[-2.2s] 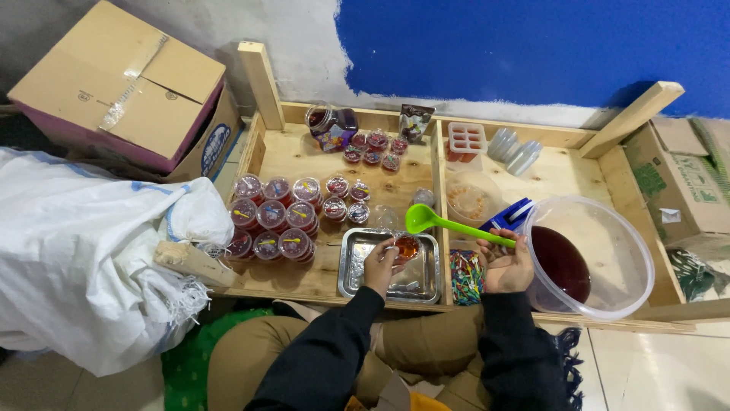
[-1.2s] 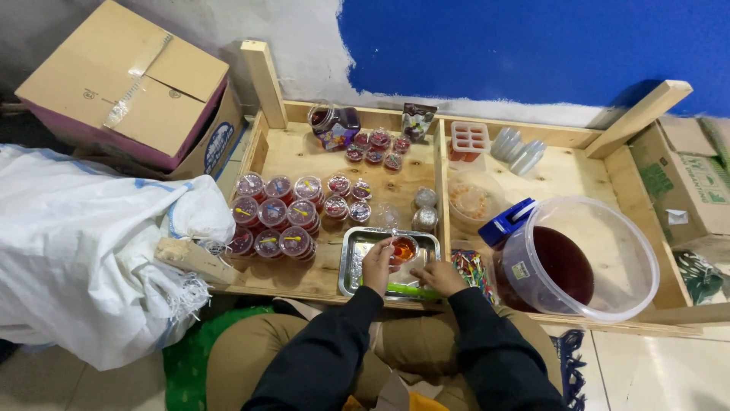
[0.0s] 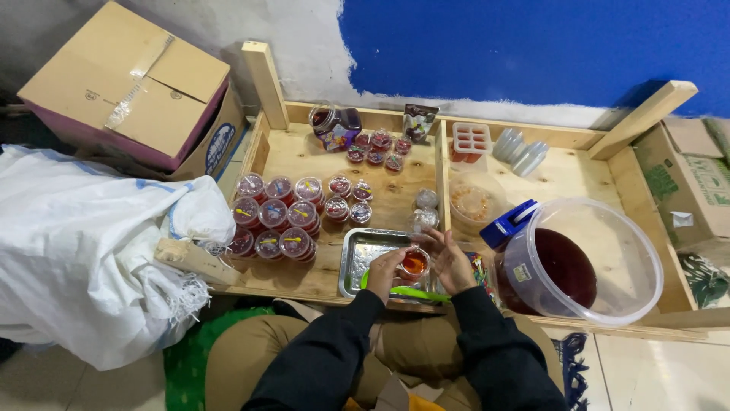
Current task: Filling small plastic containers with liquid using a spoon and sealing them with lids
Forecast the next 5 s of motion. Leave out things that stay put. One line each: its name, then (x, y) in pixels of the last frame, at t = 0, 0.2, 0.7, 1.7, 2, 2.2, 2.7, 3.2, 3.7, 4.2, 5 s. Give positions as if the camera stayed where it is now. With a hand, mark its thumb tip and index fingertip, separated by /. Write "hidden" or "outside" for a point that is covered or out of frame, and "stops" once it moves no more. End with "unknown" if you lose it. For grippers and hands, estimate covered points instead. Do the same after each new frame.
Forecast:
left hand: (403, 252)/(410, 249) (401, 251)/(408, 247) (386, 240)/(403, 245) (398, 249)/(399, 244) (398, 249)/(399, 243) (397, 248)/(397, 242) (397, 247)/(397, 242) (398, 248)/(397, 241) (402, 250)/(399, 241) (408, 254)/(401, 240) (408, 255)/(400, 240)
right hand: (452, 228)/(423, 226) (453, 230)/(425, 232) (434, 238)/(417, 244) (410, 257)/(414, 237) (410, 255)/(412, 238) stops

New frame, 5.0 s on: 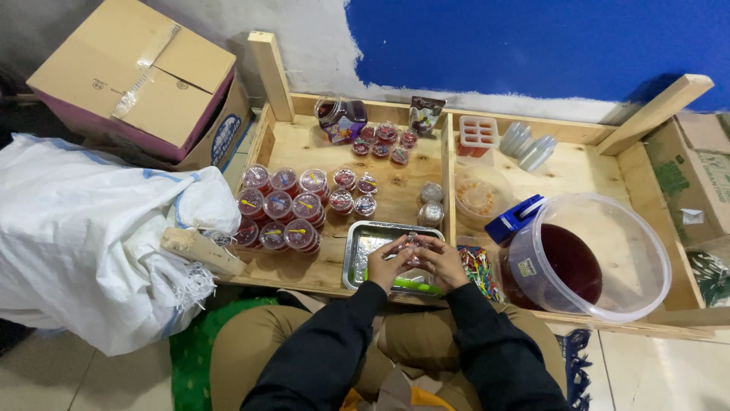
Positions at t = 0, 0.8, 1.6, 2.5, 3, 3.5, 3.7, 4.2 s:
small clear lidded cup of red liquid: (412, 252) (415, 257) (412, 260) (406, 258) (403, 254) (399, 253) (397, 249) (395, 242)
left hand: (412, 250)/(404, 234) (411, 245)/(411, 243) (409, 248)/(407, 246) (404, 246)/(401, 241) (397, 246)/(395, 240) (397, 246)/(389, 242) (399, 243)/(386, 240) (398, 253)/(382, 241)
right hand: (412, 250)/(416, 236) (419, 234)/(416, 241) (412, 237)/(410, 238) (408, 240)/(404, 242) (405, 243)/(408, 234) (401, 248)/(402, 241) (401, 247)/(401, 239) (401, 253)/(402, 237)

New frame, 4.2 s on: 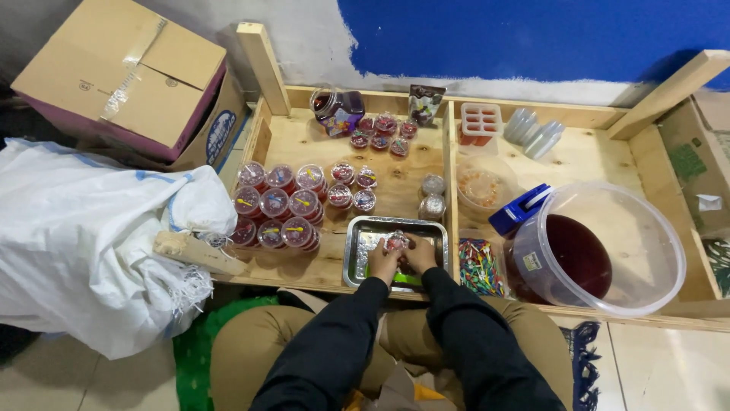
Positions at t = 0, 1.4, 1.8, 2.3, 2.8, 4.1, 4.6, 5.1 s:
left hand: (400, 253)/(384, 239) (470, 267)/(473, 257) (470, 263)/(471, 258) (471, 245)/(474, 242) (447, 240)/(450, 231) (390, 236)/(390, 236) (391, 246)/(392, 239) (395, 253)/(394, 245)
right hand: (403, 251)/(405, 235) (467, 253)/(468, 254) (470, 249)/(471, 253) (484, 239)/(483, 244) (451, 232)/(450, 234) (401, 237)/(396, 226) (403, 242)/(402, 238) (402, 242)/(404, 239)

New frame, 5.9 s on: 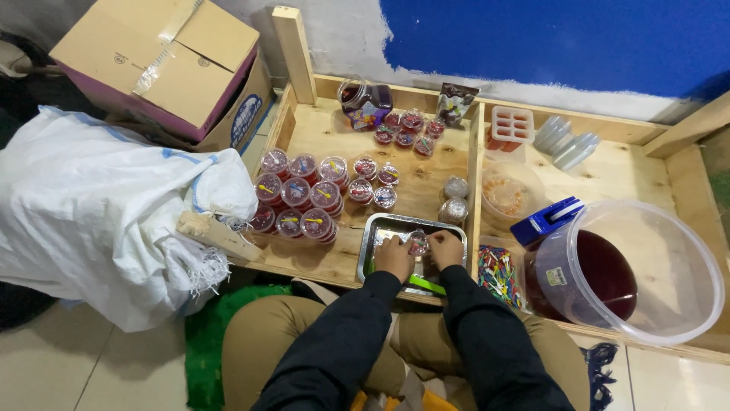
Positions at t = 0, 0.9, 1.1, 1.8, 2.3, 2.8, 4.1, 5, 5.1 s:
small clear lidded cup of red liquid: (416, 243) (408, 238) (405, 234) (394, 196) (387, 187) stops
small empty clear plastic cup: hidden hidden hidden hidden hidden hidden (452, 205) (446, 223) (444, 230)
left hand: (412, 256)/(413, 244) (401, 247)/(396, 221) (401, 243)/(394, 214) (400, 224)/(379, 202) (405, 218)/(383, 197) (411, 220)/(399, 203) (435, 204)/(433, 201) (439, 228)/(431, 219) (436, 235)/(430, 227)
right hand: (430, 239)/(432, 239) (414, 240)/(416, 237) (411, 236)/(415, 232) (406, 201)/(406, 200) (395, 192)/(399, 193) (425, 199)/(424, 193) (448, 204)/(462, 197) (460, 216)/(453, 210) (460, 221)/(451, 217)

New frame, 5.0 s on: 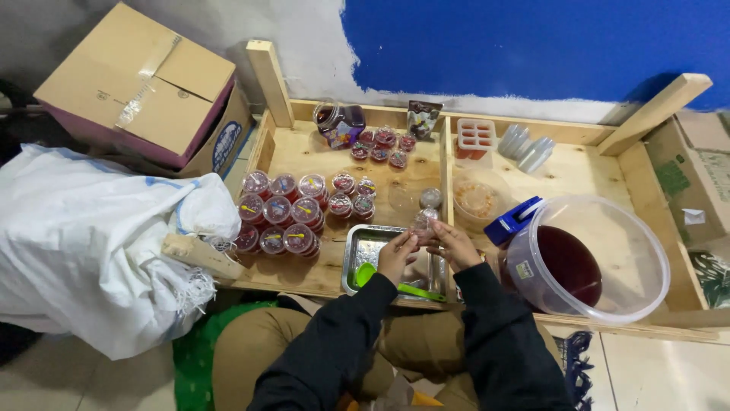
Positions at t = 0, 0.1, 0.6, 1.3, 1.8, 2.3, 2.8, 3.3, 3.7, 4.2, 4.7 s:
green plastic ladle: (400, 288) (400, 288) (400, 288) (398, 285) (405, 269) (493, 220) (609, 253) (556, 273) (554, 267) (564, 264) (551, 259)
small empty clear plastic cup: (423, 232) (422, 238) (406, 251) (399, 251) (399, 246) (392, 244) (397, 247) stops
left hand: (416, 237)/(410, 230) (414, 243)/(409, 237) (403, 261)/(393, 245) (400, 259)/(383, 244) (399, 256)/(384, 243) (392, 252)/(379, 239) (393, 257)/(385, 242) (397, 255)/(385, 243) stops
right hand: (435, 224)/(429, 219) (435, 229)/(427, 225) (420, 252)/(411, 247) (419, 291)/(414, 283) (420, 263)/(420, 250) (567, 228)/(547, 224) (635, 254)/(635, 254) (552, 274)/(554, 268) (587, 249)/(576, 257) (556, 266)/(561, 258) (579, 248)/(574, 248)

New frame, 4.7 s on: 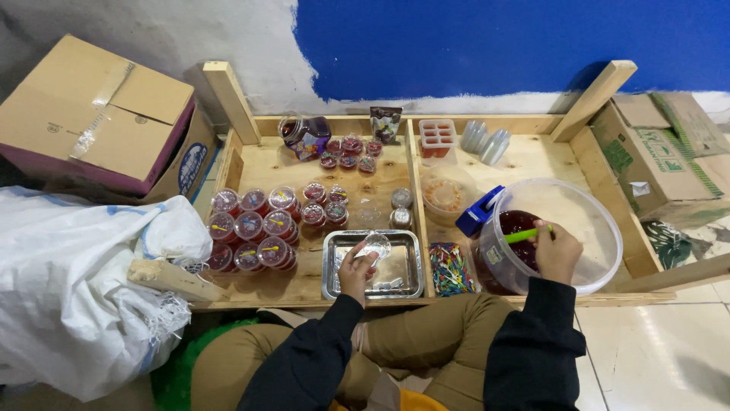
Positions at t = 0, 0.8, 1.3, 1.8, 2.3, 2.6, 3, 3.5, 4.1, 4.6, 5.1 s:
green plastic ladle: (516, 237) (535, 244) (536, 222) (530, 246) (534, 218) (529, 244) (517, 242) (534, 238) (513, 237) (528, 242) (521, 248)
right hand: (540, 224)/(536, 224) (529, 238)/(534, 248) (541, 227)/(549, 220) (529, 236)/(533, 247) (536, 223)/(547, 218) (525, 239)/(530, 244) (552, 223)/(540, 230) (526, 236)/(535, 235) (544, 224)/(540, 229) (519, 242)/(526, 239) (544, 224)/(536, 235)

